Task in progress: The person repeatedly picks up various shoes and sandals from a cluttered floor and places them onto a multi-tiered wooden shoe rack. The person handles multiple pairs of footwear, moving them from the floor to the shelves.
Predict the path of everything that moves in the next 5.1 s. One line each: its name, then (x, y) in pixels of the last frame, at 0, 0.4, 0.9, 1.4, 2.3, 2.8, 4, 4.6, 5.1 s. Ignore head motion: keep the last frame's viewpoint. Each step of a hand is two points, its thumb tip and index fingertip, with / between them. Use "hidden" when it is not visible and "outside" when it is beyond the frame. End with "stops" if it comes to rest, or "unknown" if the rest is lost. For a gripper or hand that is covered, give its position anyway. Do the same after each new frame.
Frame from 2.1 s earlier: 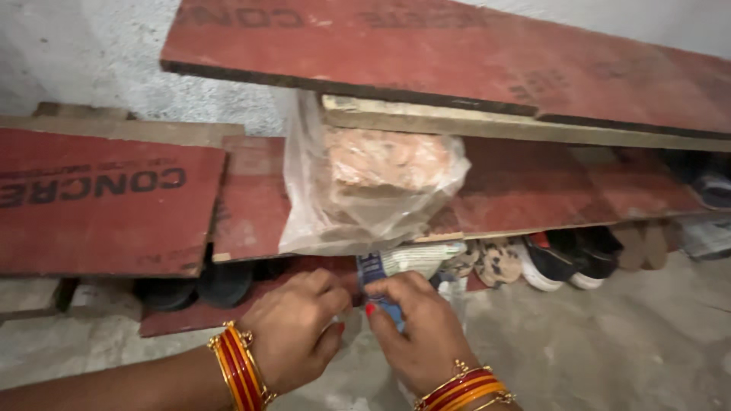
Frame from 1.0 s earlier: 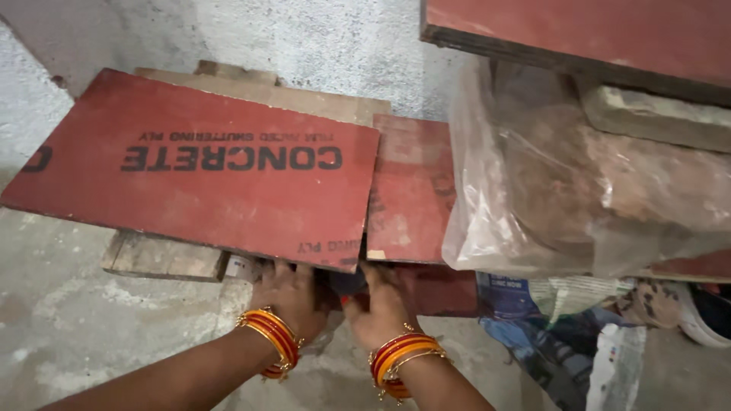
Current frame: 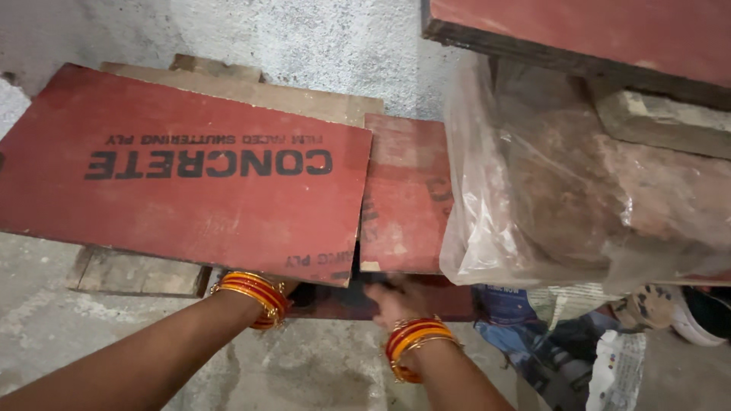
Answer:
black flip-flop: hidden (338, 329) (382, 369) outside outside hidden hidden hidden hidden
black flip-flop: (360, 293) (394, 308) (460, 358) outside outside hidden hidden hidden hidden
left hand: (296, 276)/(290, 257) (319, 306)/(307, 281) (368, 396)/(362, 370) outside outside unknown
right hand: (369, 286)/(384, 269) (402, 326)/(417, 312) (477, 409)/(488, 381) outside outside unknown

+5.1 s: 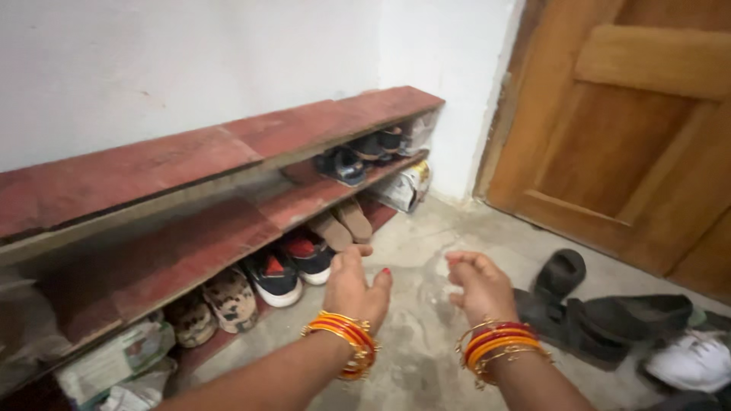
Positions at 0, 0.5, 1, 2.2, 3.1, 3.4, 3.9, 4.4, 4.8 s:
beige camouflage clog: (190, 320) (190, 320) (190, 320) hidden (218, 322) (225, 317) (217, 316) (235, 326) (266, 316)
beige camouflage clog: (231, 300) (231, 300) (231, 300) (274, 294) (261, 302) (262, 301) (249, 300) (298, 309) (324, 292)
left hand: (386, 271)/(367, 246) (275, 257)/(265, 241) (251, 306)/(248, 295) (274, 316)/(268, 305) (251, 366)/(251, 316) (253, 354)/(263, 324) (242, 347)/(259, 320) (312, 362)/(322, 340) (330, 339)/(344, 318)
right hand: (455, 264)/(446, 257) (345, 261)/(344, 257) (282, 295)/(284, 291) (272, 324)/(267, 312) (267, 350)/(280, 330) (267, 353)/(277, 338) (264, 340)/(279, 327) (324, 348)/(328, 334) (343, 311)/(355, 294)

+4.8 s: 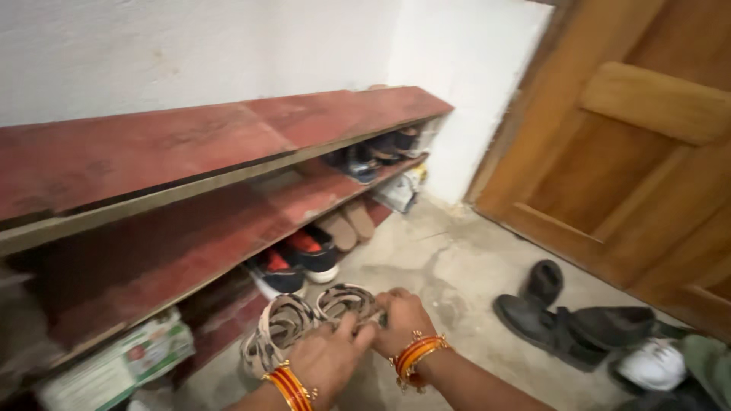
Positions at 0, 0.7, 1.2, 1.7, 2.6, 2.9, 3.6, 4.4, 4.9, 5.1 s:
beige camouflage clog: (278, 333) (439, 250) (547, 246) (577, 237) hidden hidden (590, 286) stops
beige camouflage clog: (347, 308) (525, 236) (671, 255) (667, 288) (696, 326) stops
left hand: (349, 359)/(363, 336) (528, 287)/(556, 251) (695, 279)/(712, 248) (718, 285)/(729, 262) (675, 331)/(683, 306) (696, 316)/(695, 291) (676, 282)/(693, 261) (517, 271)/(521, 238) (412, 253)/(415, 223) (370, 263)/(369, 236)
right hand: (362, 328)/(372, 308) (547, 265)/(562, 264) (698, 275)/(701, 290) (693, 301)/(677, 309) (673, 308)/(651, 297) (694, 291)/(669, 284) (727, 263)/(713, 258) (552, 271)/(545, 268) (443, 258)/(443, 255) (395, 268)/(395, 260)

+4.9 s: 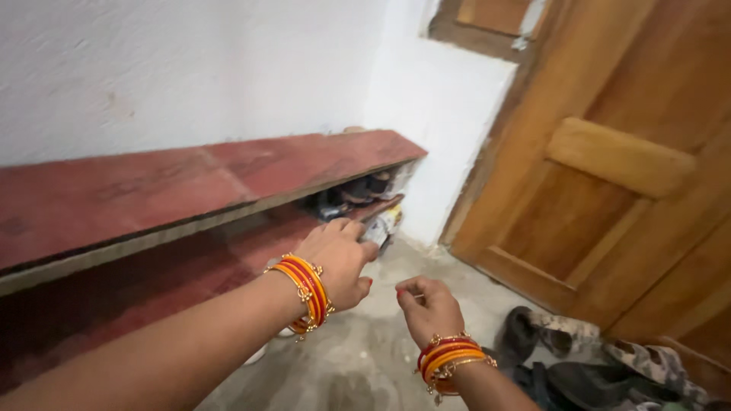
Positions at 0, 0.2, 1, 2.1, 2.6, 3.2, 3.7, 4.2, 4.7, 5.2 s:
black sneaker with red insole: hidden hidden (231, 325) (242, 319) (240, 315) (236, 310) (233, 312) (221, 313) (249, 326) (295, 336)
black sneaker with red insole: hidden hidden (274, 297) (269, 291) (262, 293) (265, 291) (277, 298) (280, 303) (305, 328) (352, 357)
left hand: (368, 285)/(372, 257) (329, 295)/(330, 269) (281, 335)/(278, 309) (273, 335)/(261, 331) (274, 340)/(260, 335) (268, 356)/(264, 350) (273, 363)/(274, 357) (285, 375)/(290, 368) outside/(308, 407) outside
right hand: (400, 291)/(401, 288) (355, 301)/(356, 293) (302, 325)/(301, 301) (286, 332)/(280, 313) (284, 342)/(278, 320) (288, 342)/(285, 321) (300, 346)/(303, 330) (311, 346)/(314, 335) (330, 390)/(335, 376) (341, 405)/outside

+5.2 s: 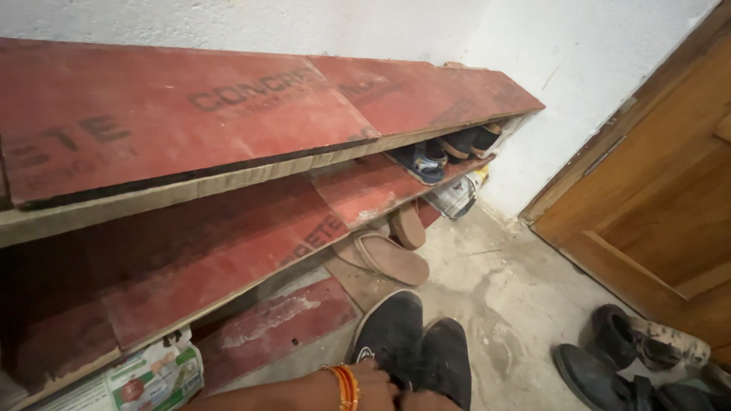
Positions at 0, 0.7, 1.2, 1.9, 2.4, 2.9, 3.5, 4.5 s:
black sneaker with red insole: (386, 337) (397, 282) (397, 282) (397, 282) (397, 282) (397, 282) (397, 282) (411, 394)
black sneaker with red insole: (443, 365) (445, 312) (445, 312) (445, 312) (445, 312) (445, 312) (445, 312) outside
tan flip-flop: (384, 258) (384, 258) (384, 258) (384, 258) (369, 251) (368, 239) (357, 284) (357, 284)
left hand: outside (341, 360)/(342, 351) (336, 344)/(337, 339) (312, 316)/(316, 302) (306, 299)/(302, 273) (328, 314)/(329, 274) (385, 368)/(398, 331) outside
right hand: (407, 396)/(412, 403) (355, 384)/(352, 366) (393, 351)/(390, 320) (372, 319)/(363, 279) (392, 277)/(397, 239) (398, 277)/(399, 245) (413, 331)/(417, 303) outside

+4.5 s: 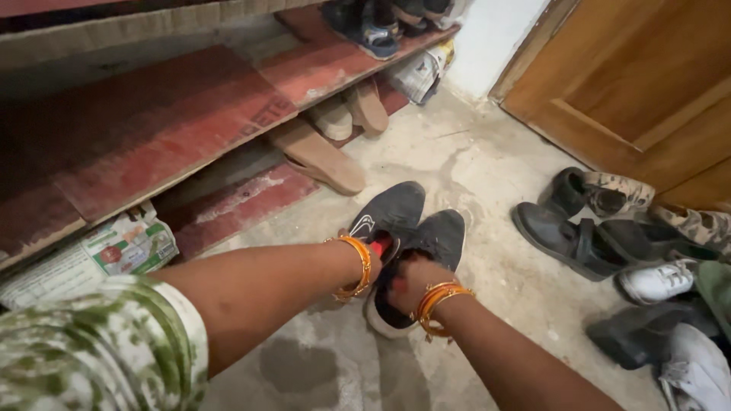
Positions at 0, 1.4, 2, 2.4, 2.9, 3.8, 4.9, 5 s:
black sneaker with red insole: (383, 226) (496, 252) (646, 240) outside outside outside stops
black sneaker with red insole: (423, 263) (639, 294) outside outside outside hidden outside outside
left hand: (355, 296)/(364, 274) (500, 216)/(484, 203) (617, 208)/(594, 186) (725, 258)/(700, 225) outside outside outside outside
right hand: (391, 294)/(403, 278) (549, 223)/(535, 217) outside outside outside outside outside outside

